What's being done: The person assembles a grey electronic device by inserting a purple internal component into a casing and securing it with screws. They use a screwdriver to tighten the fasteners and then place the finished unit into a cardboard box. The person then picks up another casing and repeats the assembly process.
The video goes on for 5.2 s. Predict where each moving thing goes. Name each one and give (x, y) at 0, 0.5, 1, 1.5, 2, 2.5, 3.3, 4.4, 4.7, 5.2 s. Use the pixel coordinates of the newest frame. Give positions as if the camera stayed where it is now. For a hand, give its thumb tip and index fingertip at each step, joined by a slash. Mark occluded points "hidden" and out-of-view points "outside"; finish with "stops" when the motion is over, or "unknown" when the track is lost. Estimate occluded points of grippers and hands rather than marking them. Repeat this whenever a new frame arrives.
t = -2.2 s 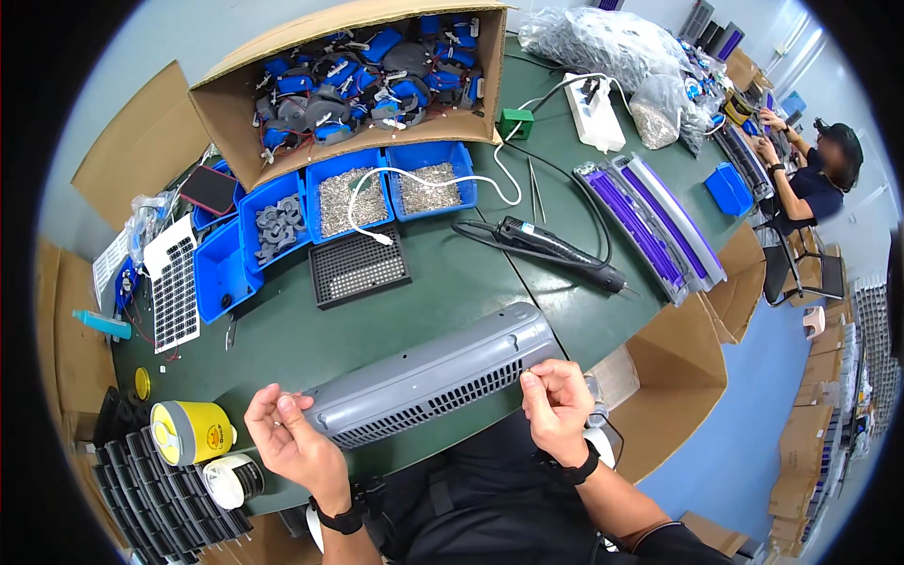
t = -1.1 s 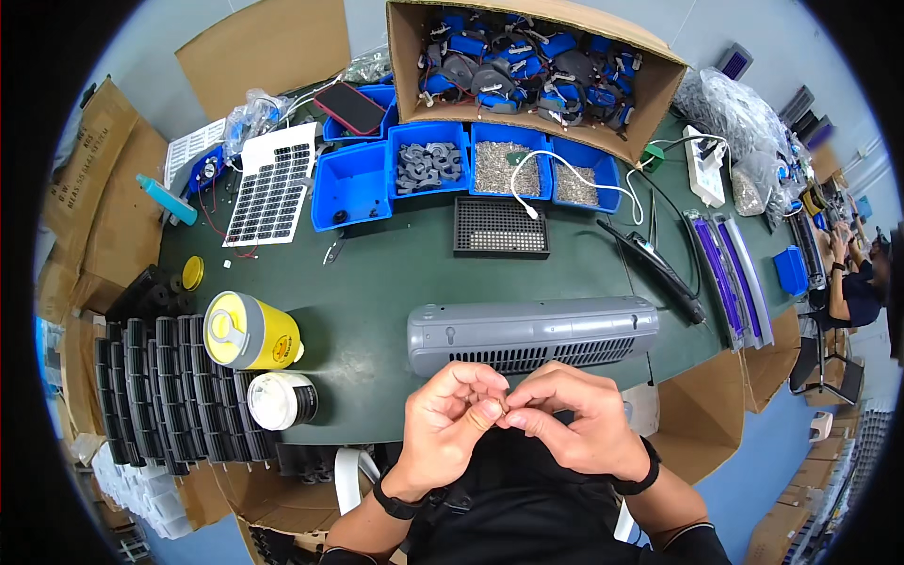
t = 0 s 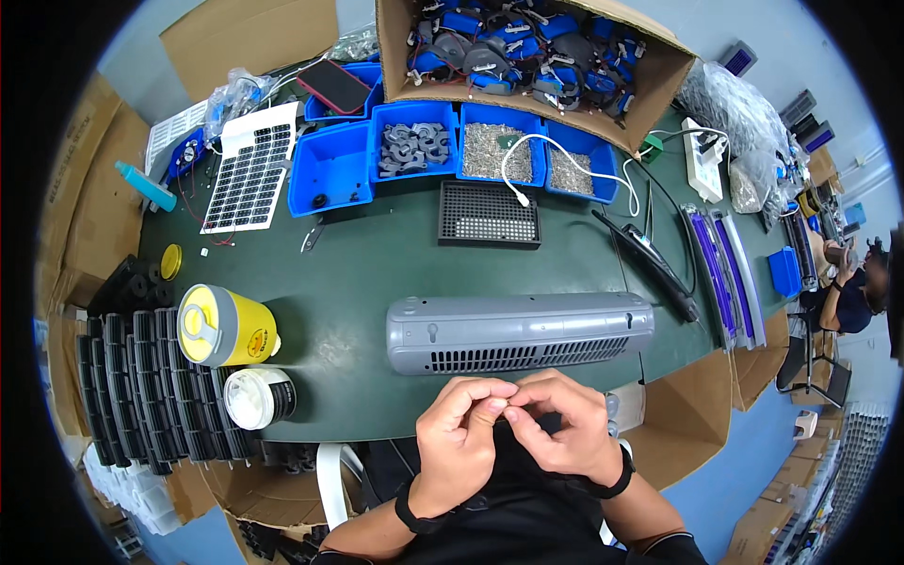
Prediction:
small silver screws: (506, 404) (501, 394) (488, 397) (489, 427) (469, 439) hidden hidden (417, 298) hidden hidden
left hand: (497, 395)/(503, 387) (496, 393)/(499, 383) (484, 399)/(492, 385) (488, 425)/(488, 402) (468, 436)/(469, 409) (411, 408)/(408, 387) (397, 285)/(404, 259) (411, 296)/(420, 285) (478, 286)/(478, 269) (519, 300)/(510, 279)
right hand: (511, 410)/(515, 400) (542, 374)/(549, 375) (538, 371)/(548, 373) (494, 427)/(490, 421) (476, 445)/(475, 436) (450, 391)/(456, 380) (633, 357)/(640, 356) (652, 345)/(656, 343) stops

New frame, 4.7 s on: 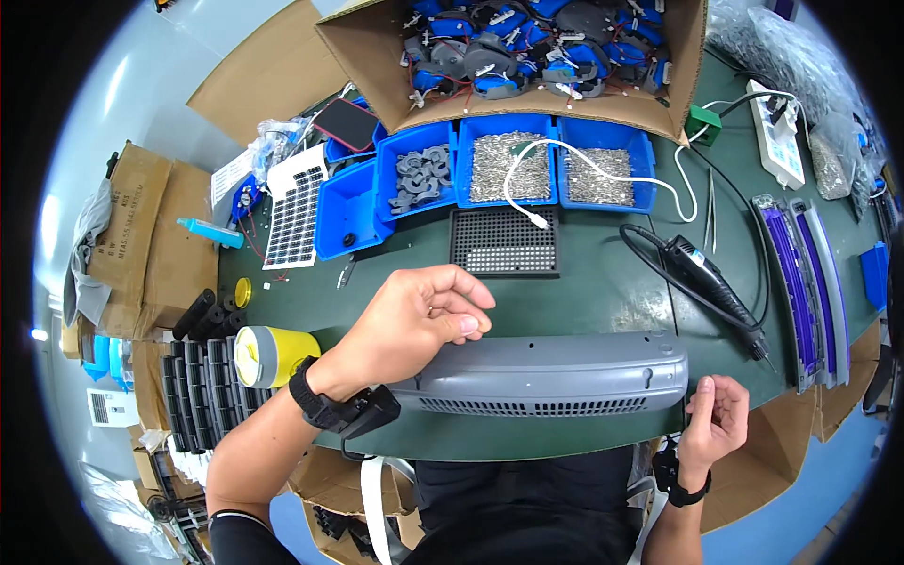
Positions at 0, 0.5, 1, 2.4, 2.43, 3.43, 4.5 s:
grey vented device casing: (534, 374) (534, 374) (534, 374) (534, 374) (534, 374) (534, 374) (528, 355)
black electric screwdriver: (718, 292) (718, 292) (718, 292) (718, 292) (718, 292) (718, 292) (716, 269)
left hand: (479, 327)/(484, 306) (527, 340)/(528, 313) (429, 299)/(427, 286) (629, 340)/(624, 340) (631, 341)/(625, 341) (487, 449)/(455, 474) (488, 353)/(466, 316)
right hand: (707, 380)/(711, 379) (702, 380)/(708, 381) (704, 380)/(708, 380) (685, 385)/(696, 389) (684, 385)/(696, 389) (698, 369)/(696, 378) (707, 290)/(732, 250)

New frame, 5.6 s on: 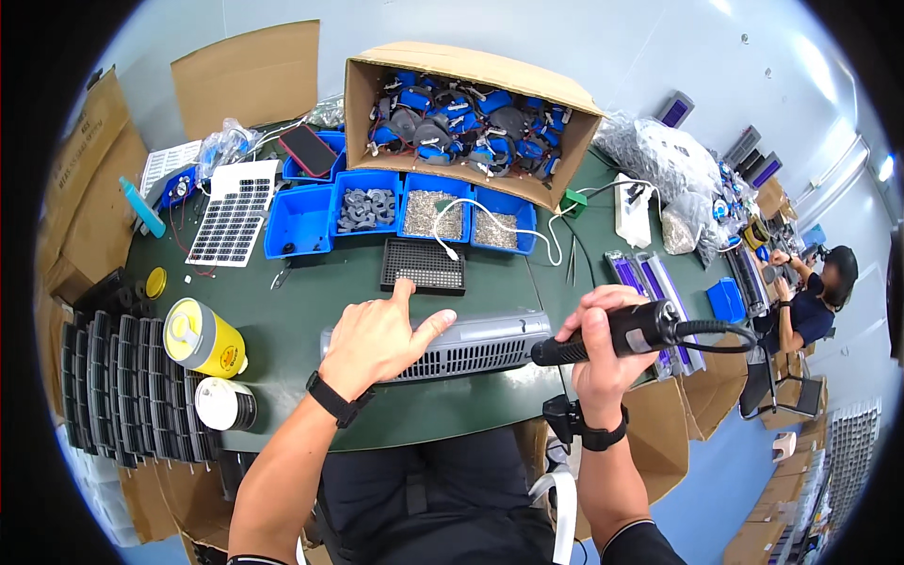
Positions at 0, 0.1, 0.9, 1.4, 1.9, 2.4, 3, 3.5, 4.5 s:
grey vented device casing: (445, 349) (446, 348) (430, 344) (430, 340) (452, 346) (451, 348) (457, 345) (455, 344) (500, 341)
black electric screwdriver: (610, 335) (613, 334) (578, 305) (581, 309) (620, 324) (555, 342) (530, 315) (522, 328) (442, 349)
left hand: (449, 314)/(404, 296) (450, 314)/(404, 296) (446, 314)/(401, 295) (446, 314)/(401, 295) (463, 310)/(423, 279) (406, 307)/(388, 305) (408, 307)/(390, 309) (411, 307)/(391, 306) (413, 311)/(412, 310)
right hand: (585, 313)/(603, 304) (588, 309)/(605, 302) (533, 289)/(539, 287) (533, 299)/(544, 297) (584, 310)/(589, 295) (520, 326)/(530, 310) (471, 306)/(485, 307) (467, 325)/(483, 313) (380, 346)/(399, 332)

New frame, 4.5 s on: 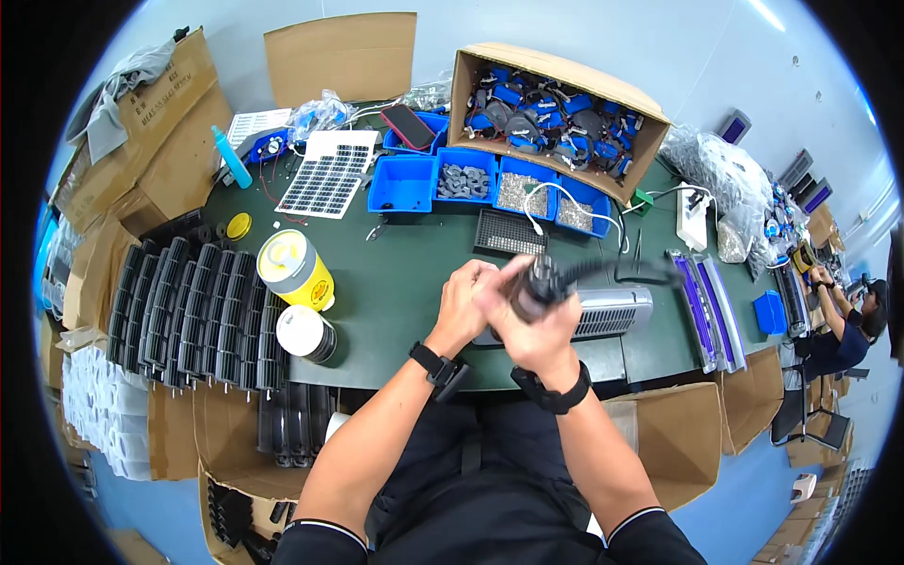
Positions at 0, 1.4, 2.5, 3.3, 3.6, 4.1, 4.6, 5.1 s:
grey vented device casing: (568, 315) (563, 314) (562, 314) (541, 319) (534, 320) (522, 320) (522, 318) (534, 323)
black electric screwdriver: (534, 292) (533, 188) (511, 205) (573, 199) (597, 210) (572, 205) (572, 216) (654, 232)
left hand: (498, 274)/(493, 276) (468, 293)/(470, 277) (471, 289)/(474, 275) (457, 282)/(456, 269) (459, 285)/(447, 270) (457, 294)/(448, 276) (455, 293)/(447, 275) (449, 296)/(444, 278)
right hand: (483, 282)/(500, 273) (503, 201)/(518, 199) (473, 237)/(496, 221) (560, 212)/(571, 201) (574, 211)/(590, 205) (536, 233)/(564, 215) (542, 235)/(571, 219) (655, 217)/(660, 217)

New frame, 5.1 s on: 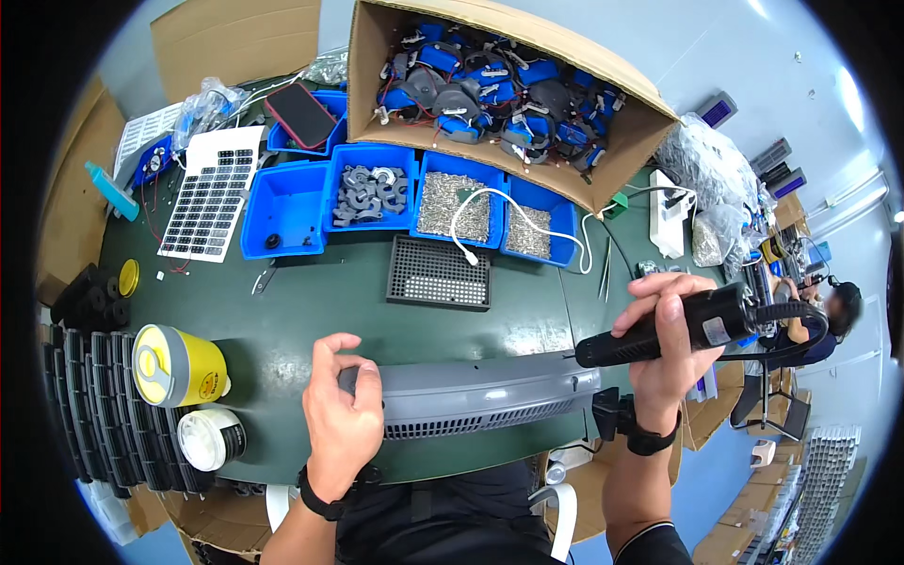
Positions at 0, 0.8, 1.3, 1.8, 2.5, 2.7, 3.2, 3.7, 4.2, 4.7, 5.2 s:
grey vented device casing: (476, 397) (475, 397) (476, 396) (481, 391) (480, 445) (479, 445) (460, 402) (463, 402) (465, 409) (665, 494) (623, 442)
black electric screwdriver: (664, 329) (655, 332) (650, 333) (645, 327) (627, 308) stops
left hand: (363, 368)/(353, 343) (358, 374)/(350, 345) (361, 373)/(352, 344) (367, 365)/(356, 336) (387, 474)/(358, 415) (379, 472)/(357, 417) (302, 371)/(351, 390) (307, 377)/(353, 394) (307, 381)/(350, 386) (474, 451)/(487, 424) (429, 399)/(435, 388)
right hand: (666, 296)/(669, 283) (641, 308)/(658, 299) (639, 316)/(653, 305) (638, 266)/(641, 261) (615, 408)/(586, 377) (617, 408)/(583, 374) (561, 410)/(571, 349) (568, 407)/(571, 348) (575, 435)/(574, 362) (731, 539)/(753, 473) (622, 448)/(648, 430)

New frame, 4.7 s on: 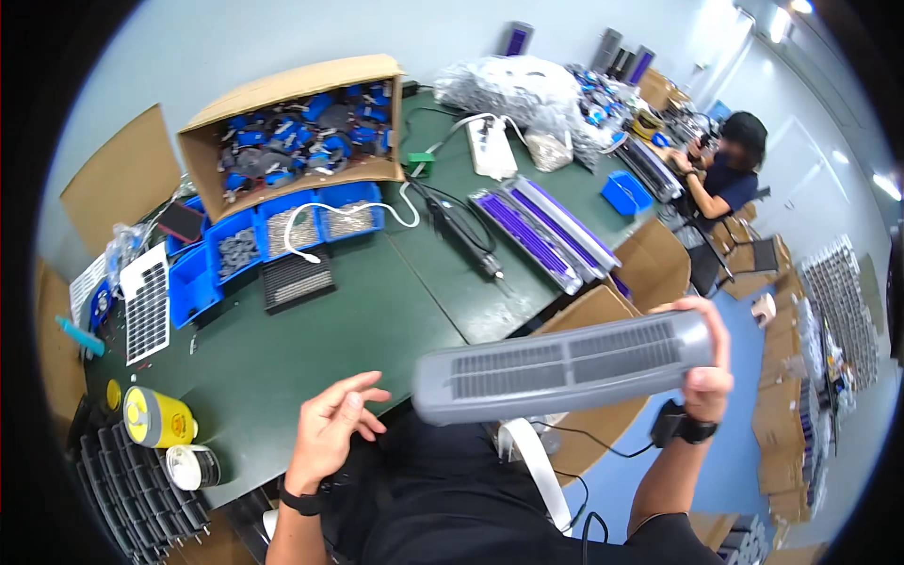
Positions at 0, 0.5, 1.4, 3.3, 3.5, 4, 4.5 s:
grey vented device casing: (568, 367) (567, 358) (498, 380) hidden hidden hidden hidden
black plastic inner frame: hidden hidden hidden (311, 510) (311, 510) (325, 499) (327, 504)
left hand: (350, 390)/(368, 372) (328, 376)/(334, 368) (337, 377)/(338, 376) (225, 558)/(228, 555) (255, 518)/(256, 520) (375, 522)/(361, 514) (367, 523)/(368, 520)
right hand: (687, 379)/(672, 302) (567, 364)/(587, 336) (494, 390)/(512, 360) (361, 422)/(303, 384) (362, 413)/(307, 377) (362, 407)/(311, 374) unknown

